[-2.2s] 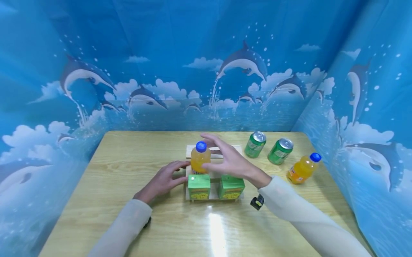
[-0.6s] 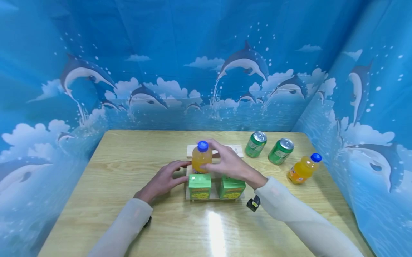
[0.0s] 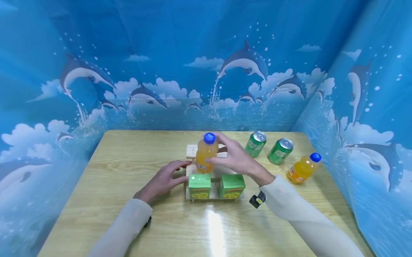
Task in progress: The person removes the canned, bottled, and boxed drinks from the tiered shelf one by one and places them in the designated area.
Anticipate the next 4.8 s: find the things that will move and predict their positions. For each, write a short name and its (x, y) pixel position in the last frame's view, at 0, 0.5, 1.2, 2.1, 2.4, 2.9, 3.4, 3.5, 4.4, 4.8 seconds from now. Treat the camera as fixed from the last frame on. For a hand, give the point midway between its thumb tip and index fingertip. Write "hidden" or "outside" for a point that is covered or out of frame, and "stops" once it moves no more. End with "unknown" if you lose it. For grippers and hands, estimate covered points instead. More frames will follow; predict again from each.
orange soda bottle with blue cap: (206, 153) (212, 149) (226, 142) (250, 140) (259, 142) (268, 146) (269, 151) (269, 151) (268, 157) (266, 158)
right hand: (205, 148) (211, 143) (226, 134) (252, 131) (260, 133) (269, 138) (271, 143) (271, 143) (270, 149) (270, 151)

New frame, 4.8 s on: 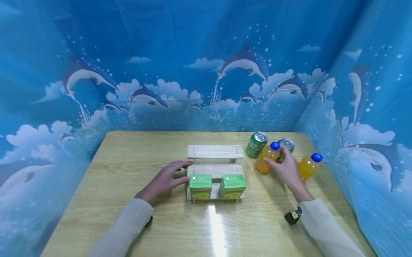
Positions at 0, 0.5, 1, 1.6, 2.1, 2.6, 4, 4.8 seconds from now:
right hand: (271, 151) (270, 152) (270, 149) (271, 140) (265, 140) (254, 148) (234, 176) (231, 182)

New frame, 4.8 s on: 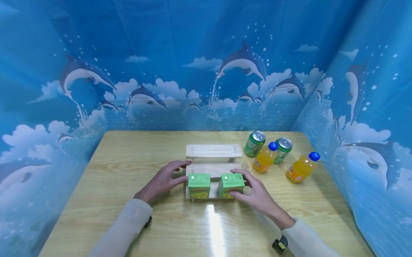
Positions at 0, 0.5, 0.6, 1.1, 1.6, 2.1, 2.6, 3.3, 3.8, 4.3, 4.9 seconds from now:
green drink carton: (230, 186) (231, 186) (231, 185) (235, 185) (246, 183) (259, 180) (271, 178) (282, 177) stops
right hand: (230, 181) (230, 183) (230, 183) (235, 183) (246, 180) (259, 176) (272, 175) (285, 175) stops

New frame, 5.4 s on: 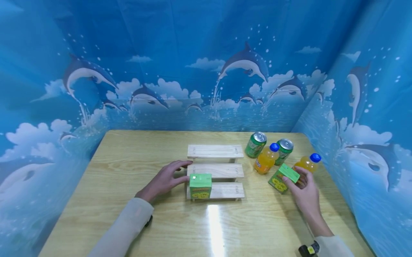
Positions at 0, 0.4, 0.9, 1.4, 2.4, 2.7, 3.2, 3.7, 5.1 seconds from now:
green drink carton: (201, 186) (201, 186) (201, 186) (201, 186) (201, 186) (201, 186) (201, 186) (201, 186) (230, 180)
right hand: (290, 171) (291, 165) (277, 159) (255, 159) (218, 173) (209, 179) (202, 184) (202, 184) (234, 177)

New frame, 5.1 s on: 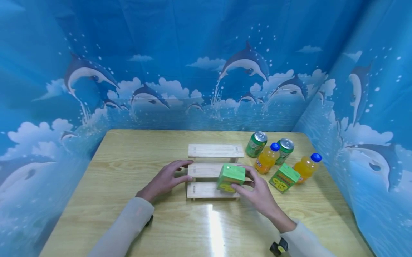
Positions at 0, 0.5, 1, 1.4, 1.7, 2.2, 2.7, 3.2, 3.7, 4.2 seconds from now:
green drink carton: (230, 179) (247, 178) (260, 177) (265, 178) (265, 179) (261, 180) stops
right hand: (234, 177) (251, 177) (265, 174) (269, 175) (270, 177) (266, 178) (264, 178) (264, 177) (266, 174) unknown

